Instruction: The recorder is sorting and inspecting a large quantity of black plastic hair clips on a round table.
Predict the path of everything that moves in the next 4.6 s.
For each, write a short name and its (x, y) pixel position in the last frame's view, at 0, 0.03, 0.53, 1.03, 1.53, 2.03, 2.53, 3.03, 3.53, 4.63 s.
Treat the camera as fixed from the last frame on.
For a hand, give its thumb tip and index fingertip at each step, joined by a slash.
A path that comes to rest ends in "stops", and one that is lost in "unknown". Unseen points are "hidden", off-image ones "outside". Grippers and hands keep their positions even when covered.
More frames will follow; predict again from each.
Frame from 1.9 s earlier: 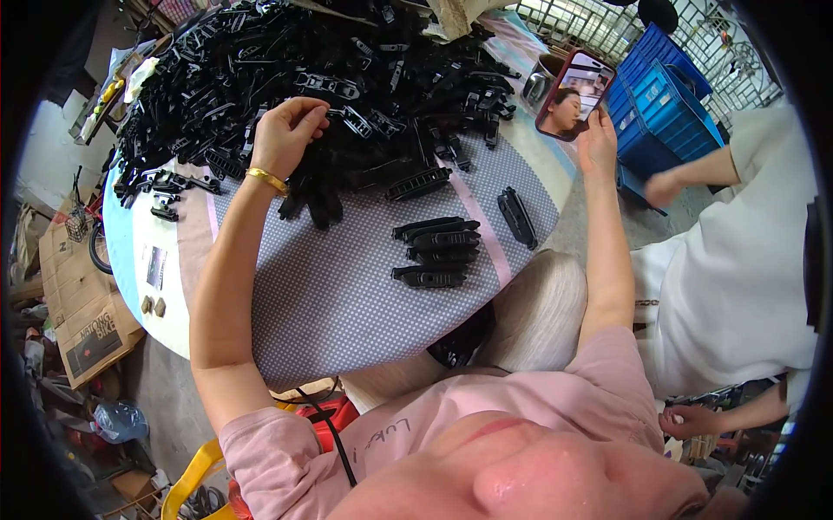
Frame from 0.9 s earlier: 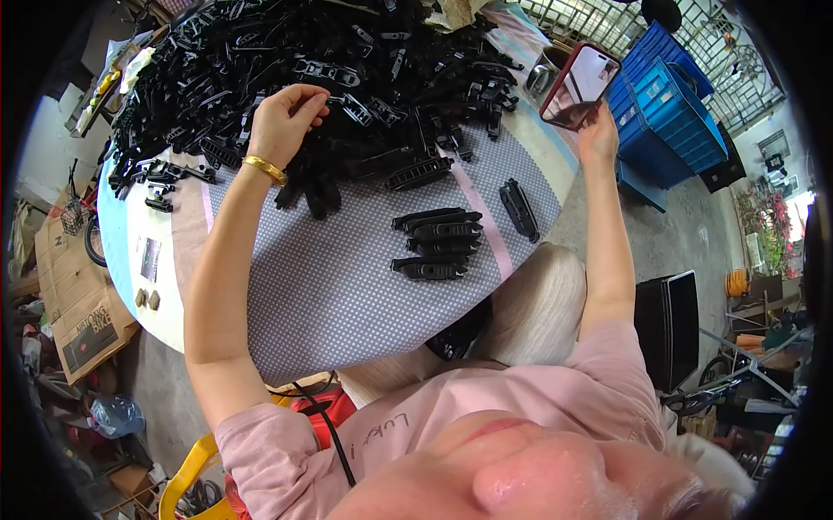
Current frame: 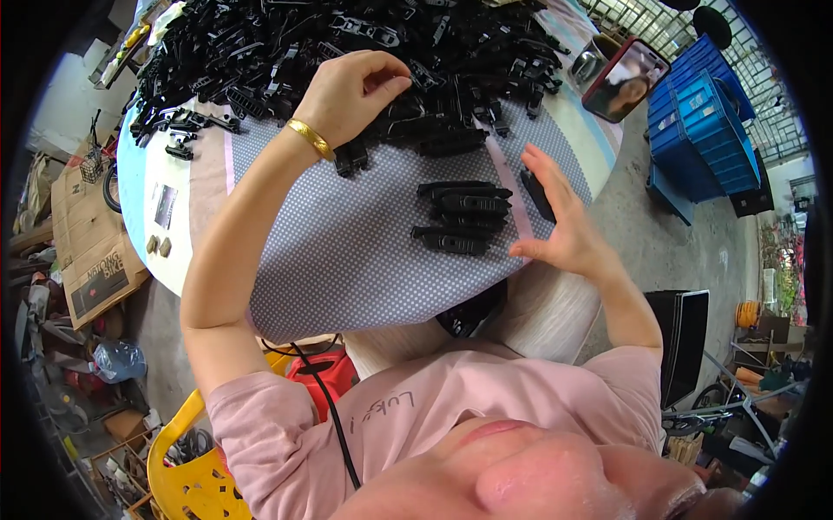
black plastic hair clip: (536, 194) (536, 194) (534, 177) (491, 184) stops
black plastic hair clip: (453, 142) (453, 142) (453, 142) (437, 137) (453, 152) (458, 170) stops
black plastic hair clip: hidden hidden hidden hidden hidden hidden hidden (400, 103) (384, 80) (385, 102)
left hand: (401, 84)/(400, 75) (406, 92)/(406, 82) (469, 232)/(478, 186) (408, 145)/(417, 114) (424, 169)/(435, 139) (454, 186)/(454, 162) (416, 140)/(425, 113) (392, 116)/(393, 92) (383, 95)/(367, 76) (343, 76)/(379, 94)
right hand: (510, 255)/(528, 158) (508, 253)/(526, 155) (537, 197)/(526, 150) (471, 144)/(463, 129) (438, 45)/(434, 36) (408, 18)/(401, 2) (428, 7)/outside (417, 1)/outside (418, 86)/(400, 53) (413, 98)/(402, 82)

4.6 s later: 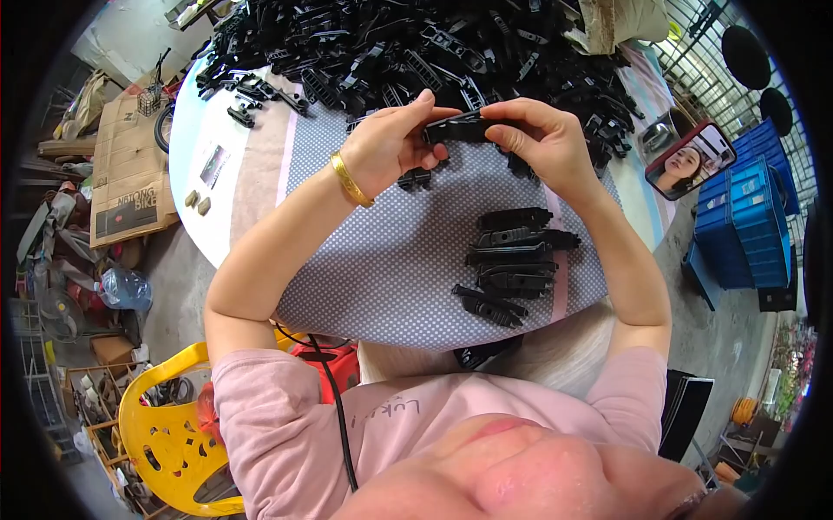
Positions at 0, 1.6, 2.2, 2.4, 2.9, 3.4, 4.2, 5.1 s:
black plastic hair clip: (461, 129) (489, 174) (505, 197) (501, 198) stops
black plastic hair clip: hidden hidden (489, 56) (505, 47) (451, 70) (459, 107) (459, 105) (474, 123)
left hand: (426, 91)/(456, 118) (476, 181)/(480, 148) (498, 214)/(500, 178) (500, 215)/(502, 178) (488, 190)/(488, 170) (449, 117)/(440, 84) (446, 126)/(444, 93) (455, 134)/(457, 92)
right hand: (490, 133)/(482, 113) (502, 133)/(496, 114) (483, 63)/(494, 45) (497, 62)/(508, 45) (464, 83)/(464, 58) (483, 126)/(482, 99) (478, 129)/(478, 95) (477, 154)/(477, 100)

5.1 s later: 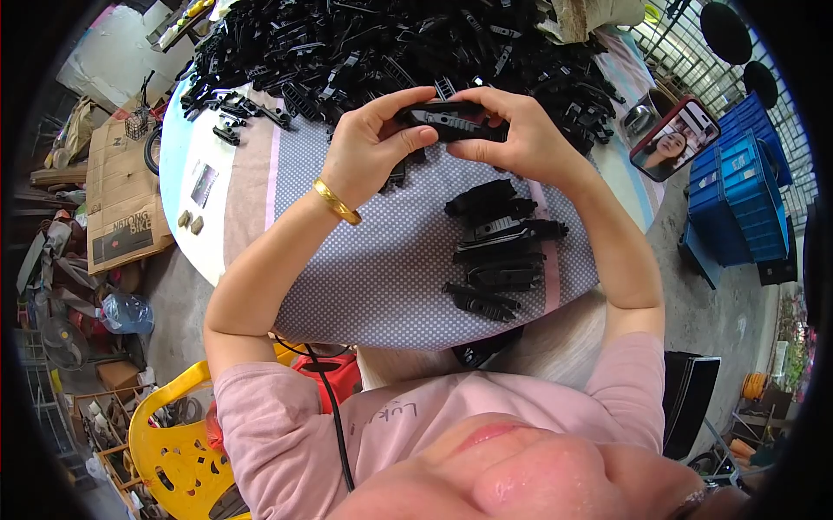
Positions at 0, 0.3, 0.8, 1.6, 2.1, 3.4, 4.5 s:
black plastic hair clip: (450, 122) (447, 124) (491, 218) (410, 267) stops
black plastic hair clip: hidden hidden hidden (518, 56) (487, 88) (434, 117) (490, 203)
left hand: (431, 135)/(430, 94) (431, 142)/(433, 103) (473, 227)/(487, 191) (453, 162)/(461, 139) (419, 119)/(426, 105) (436, 136)/(436, 106) (478, 220)/(485, 182)
right hand: (455, 152)/(451, 99) (458, 151)/(459, 110) (524, 65)/(518, 53) (526, 70)/(528, 57) (480, 98)/(481, 78) (464, 129)/(457, 97) (504, 76)/(497, 64)

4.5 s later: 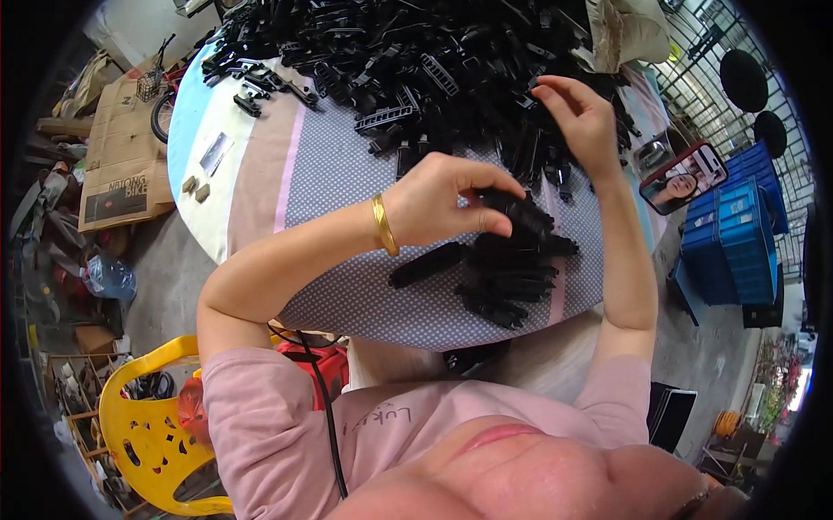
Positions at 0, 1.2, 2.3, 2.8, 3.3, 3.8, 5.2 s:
black plastic hair clip: (513, 213) (503, 254) stops
black plastic hair clip: hidden (483, 98) (462, 122) (481, 127) (496, 159) (499, 219) (503, 218)
left hand: (498, 228)/(510, 192) (438, 131)/(452, 110) (459, 132)/(453, 103) (465, 138)/(472, 102) (485, 171)/(489, 140) (492, 209)/(491, 203) (459, 122)/(459, 107)
right hand: (538, 94)/(532, 81) (493, 110)/(501, 103) (477, 147)/(472, 110) (483, 155)/(490, 112) (534, 97)/(523, 77) (493, 117)/(501, 107) (534, 61)/(522, 44)

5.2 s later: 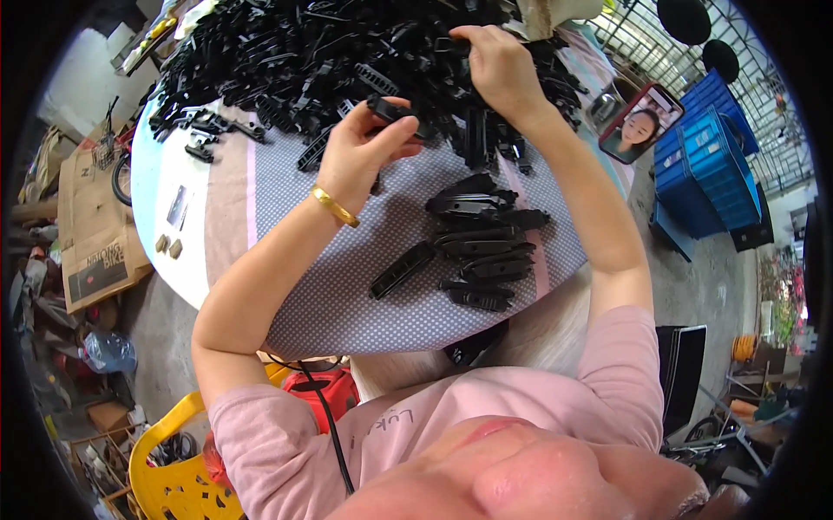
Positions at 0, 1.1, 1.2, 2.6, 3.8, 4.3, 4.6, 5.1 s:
black plastic hair clip: (394, 114) (402, 125) (403, 125) (476, 207) (427, 211) stops
black plastic hair clip piece: hidden hidden hidden hidden (482, 38) (464, 126) (473, 115) (461, 77)
left hand: (406, 122)/(404, 107) (410, 130)/(403, 102) (410, 130)/(403, 101) (456, 224)/(479, 181) (446, 170)/(462, 167) (420, 136)/(444, 156) (422, 136)/(441, 147) (413, 129)/(403, 98)
right hand: (469, 45)/(454, 32) (426, 134)/(392, 110) (426, 133)/(394, 106) (477, 62)/(473, 42) (472, 50)/(470, 26) (463, 152)/(483, 126) (478, 131)/(475, 100) (448, 87)/(445, 63)

